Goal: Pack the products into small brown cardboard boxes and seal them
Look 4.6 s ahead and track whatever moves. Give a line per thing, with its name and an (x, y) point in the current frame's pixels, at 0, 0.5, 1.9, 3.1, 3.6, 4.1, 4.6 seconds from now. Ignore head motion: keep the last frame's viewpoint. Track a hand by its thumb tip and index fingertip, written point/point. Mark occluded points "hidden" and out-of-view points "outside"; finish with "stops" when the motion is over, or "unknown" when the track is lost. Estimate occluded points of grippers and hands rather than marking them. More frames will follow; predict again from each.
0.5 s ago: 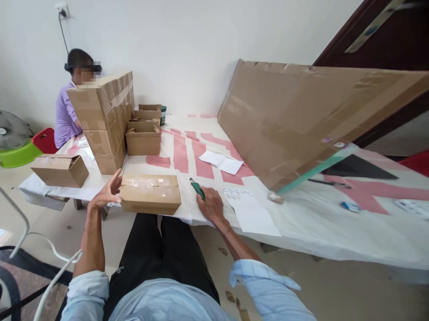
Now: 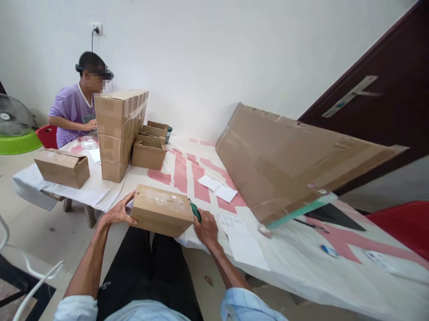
taped small brown cardboard box: (162, 210) (173, 212) (165, 222) (168, 219) (166, 203) stops
small white sticker: hidden (151, 199) (160, 202) (159, 197) (246, 193) (244, 221) (242, 219)
left hand: (138, 226)/(140, 190) (156, 228)/(151, 194) (173, 233)/(161, 197) (170, 230)/(160, 195) (143, 213)/(135, 188) stops
right hand: (196, 217)/(194, 211) (198, 223)/(196, 219) (162, 200)/(164, 203) (162, 189)/(162, 195) (246, 195)/(249, 200) (246, 224)/(245, 225) (245, 220)/(241, 222)

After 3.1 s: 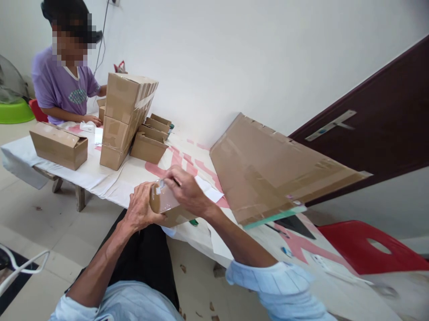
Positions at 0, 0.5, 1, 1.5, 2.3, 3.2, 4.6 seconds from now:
taped small brown cardboard box: (171, 205) (156, 192) (155, 190) (154, 189) (155, 192) (156, 197) (159, 204)
green utility knife: (193, 222) (193, 222) (193, 222) (193, 222) (193, 222) (196, 199) (193, 189)
small white sticker: (160, 185) (235, 192) (226, 216) (223, 215) hidden hidden hidden
left hand: (165, 217)/(159, 184) (140, 200)/(133, 175) (143, 198)/(135, 175) (139, 199)/(136, 174) (139, 201)/(134, 175) (139, 204)/(133, 176) (140, 213)/(139, 187)
right hand: (164, 178)/(164, 184) (234, 194)/(235, 199) (227, 219)/(226, 220) (226, 216)/(222, 217) (226, 217)/(221, 217) (186, 209)/(183, 205) (195, 194)/(190, 195)

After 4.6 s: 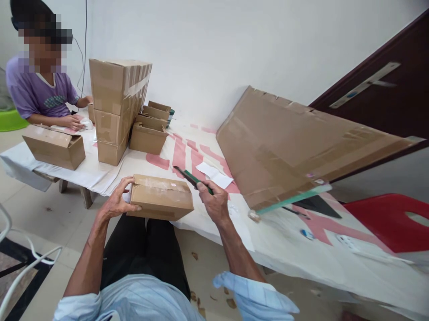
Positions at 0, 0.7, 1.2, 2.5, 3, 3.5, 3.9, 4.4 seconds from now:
taped small brown cardboard box: (160, 198) (160, 200) (157, 196) (157, 189) stops
green utility knife: (193, 180) (163, 180) (166, 174) (208, 205) stops
left hand: (140, 209)/(138, 183) (141, 209)/(139, 181) (139, 203)/(136, 177) (139, 197)/(136, 166) (140, 196)/(135, 166) (141, 198)/(135, 166) stops
right hand: (198, 184)/(193, 185) (161, 180)/(160, 183) (167, 176)/(173, 178) (178, 212)/(174, 211) (178, 201)/(173, 205) (168, 190)/(166, 190) (165, 192)/(160, 186) (162, 183)/(160, 183)

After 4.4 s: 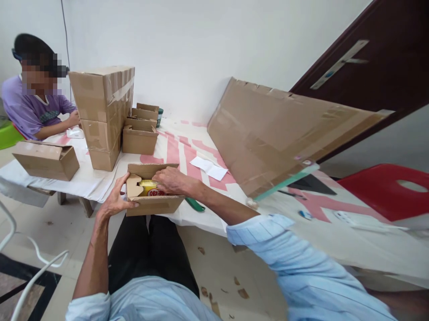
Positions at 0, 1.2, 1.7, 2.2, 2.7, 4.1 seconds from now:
taped small brown cardboard box: (153, 192) (153, 193) (155, 195) (152, 200) (161, 156) hidden
yellow snack box: (151, 187) (158, 171) (159, 161) (141, 171) (139, 169) (162, 158)
left hand: (138, 204)/(130, 173) (135, 199)/(128, 166) (129, 172)/(123, 151) (114, 179)/(105, 162) (119, 178)/(114, 170) (138, 162)/(137, 155)
right hand: (157, 185)/(155, 184) (166, 171)/(158, 160) (165, 151)/(159, 142) (166, 181)/(162, 167) (151, 175)/(150, 174) (183, 165)/(174, 151)

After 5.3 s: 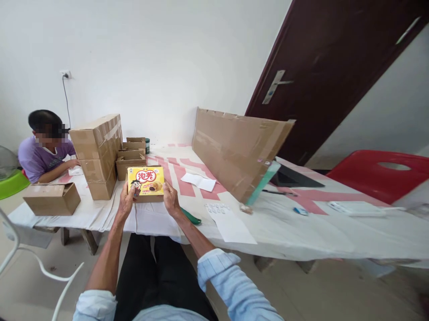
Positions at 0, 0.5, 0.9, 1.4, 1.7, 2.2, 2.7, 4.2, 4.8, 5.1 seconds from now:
taped small brown cardboard box: (149, 198) (149, 198) (150, 202) (152, 206) (152, 206) (145, 184) (134, 175) (135, 167) stops
green utility knife: (190, 217) (190, 217) hidden hidden hidden hidden hidden (185, 209) (186, 218) (185, 217)
yellow snack box: (145, 181) (113, 155) (118, 160) (138, 173) (139, 170) (139, 167) hidden hidden hidden hidden
left hand: (137, 185)/(135, 181) (108, 171)/(100, 165) (114, 172)/(103, 167) (133, 182)/(126, 178) (134, 179)/(129, 175) (122, 193)/(120, 194) (146, 190)/(144, 197) unknown
right hand: (163, 181)/(157, 174) (152, 189)/(151, 179) unknown

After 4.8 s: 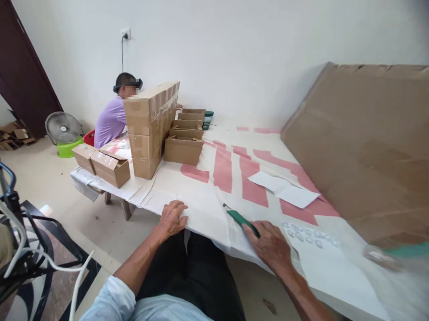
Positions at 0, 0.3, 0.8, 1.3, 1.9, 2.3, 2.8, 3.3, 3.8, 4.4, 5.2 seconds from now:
green utility knife: (241, 221) (240, 220) (242, 219) (248, 212) (246, 213) (243, 214) (242, 217) (249, 229) (245, 234) stops
small brown cardboard box with loose flaps: (111, 168) (111, 168) (112, 166) (119, 161) (154, 179) (186, 195) (186, 198) (204, 206) (214, 206) (199, 207) (203, 208)
left hand: (185, 218)/(190, 209) (164, 211)/(167, 203) (118, 163)/(107, 158) (123, 158)/(119, 155) (173, 181)/(168, 179) (174, 168)/(169, 161) (166, 204)/(166, 177) (192, 221)/(175, 184) (201, 225)/(180, 188) (179, 223)/(172, 189) (195, 226)/(189, 187)
right hand: (245, 225)/(245, 226) (244, 225)/(244, 226) (243, 221)/(244, 224) (248, 216)/(248, 218) (246, 216)/(246, 219) (243, 217)/(244, 220) (244, 220)/(244, 222) (245, 225)/(248, 227) (271, 212)/(263, 206) (245, 197)/(242, 194) (191, 185)/(195, 191)

